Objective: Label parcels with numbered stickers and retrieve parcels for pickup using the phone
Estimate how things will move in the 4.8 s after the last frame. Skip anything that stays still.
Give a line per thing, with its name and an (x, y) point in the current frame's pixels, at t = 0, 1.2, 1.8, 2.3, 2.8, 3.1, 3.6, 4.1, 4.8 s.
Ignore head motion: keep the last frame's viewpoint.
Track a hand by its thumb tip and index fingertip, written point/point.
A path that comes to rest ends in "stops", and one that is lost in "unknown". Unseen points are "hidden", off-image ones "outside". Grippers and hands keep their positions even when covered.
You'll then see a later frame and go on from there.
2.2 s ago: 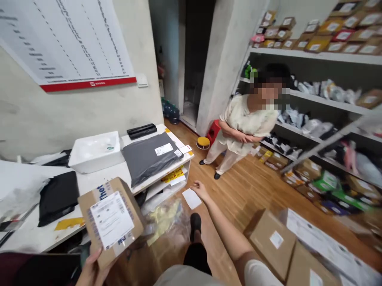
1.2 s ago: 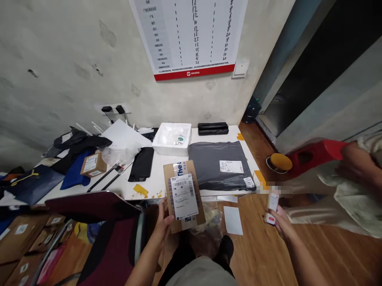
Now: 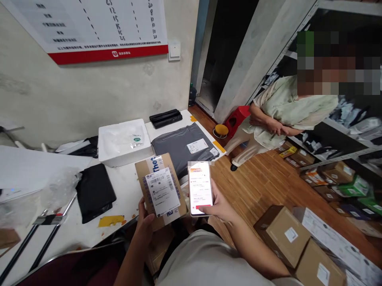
flat cardboard box with blue lettering labeled 3008: (161, 191) (159, 188) (160, 185) (161, 182) (147, 176) stops
smartphone: (200, 189) (195, 186) (198, 181) (195, 174) (193, 172) (184, 174) (184, 174) (184, 175) (175, 178)
left hand: (154, 212)/(149, 195) (152, 210)/(148, 192) (154, 205)/(150, 189) (153, 201)/(149, 185) (140, 187)/(134, 182) (184, 170)/(181, 165) (183, 167)/(183, 166) (185, 166)/(183, 165) (169, 165)/(175, 169)
right hand: (200, 211)/(202, 176) (199, 210)/(199, 175) (200, 204)/(199, 173) (198, 200)/(198, 170) (202, 170)/(194, 169) (193, 172)/(188, 170) (194, 172)/(187, 171) (193, 172)/(187, 170) (187, 172)/(179, 173)

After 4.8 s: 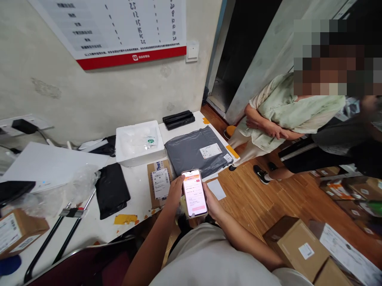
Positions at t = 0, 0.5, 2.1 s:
flat cardboard box with blue lettering labeled 3008: (161, 183) (158, 181) (173, 174)
left hand: (185, 175)/(191, 179) (161, 193)/(155, 184) (210, 163)/(209, 163)
right hand: (203, 184)/(194, 183) (201, 181)/(185, 183) unknown

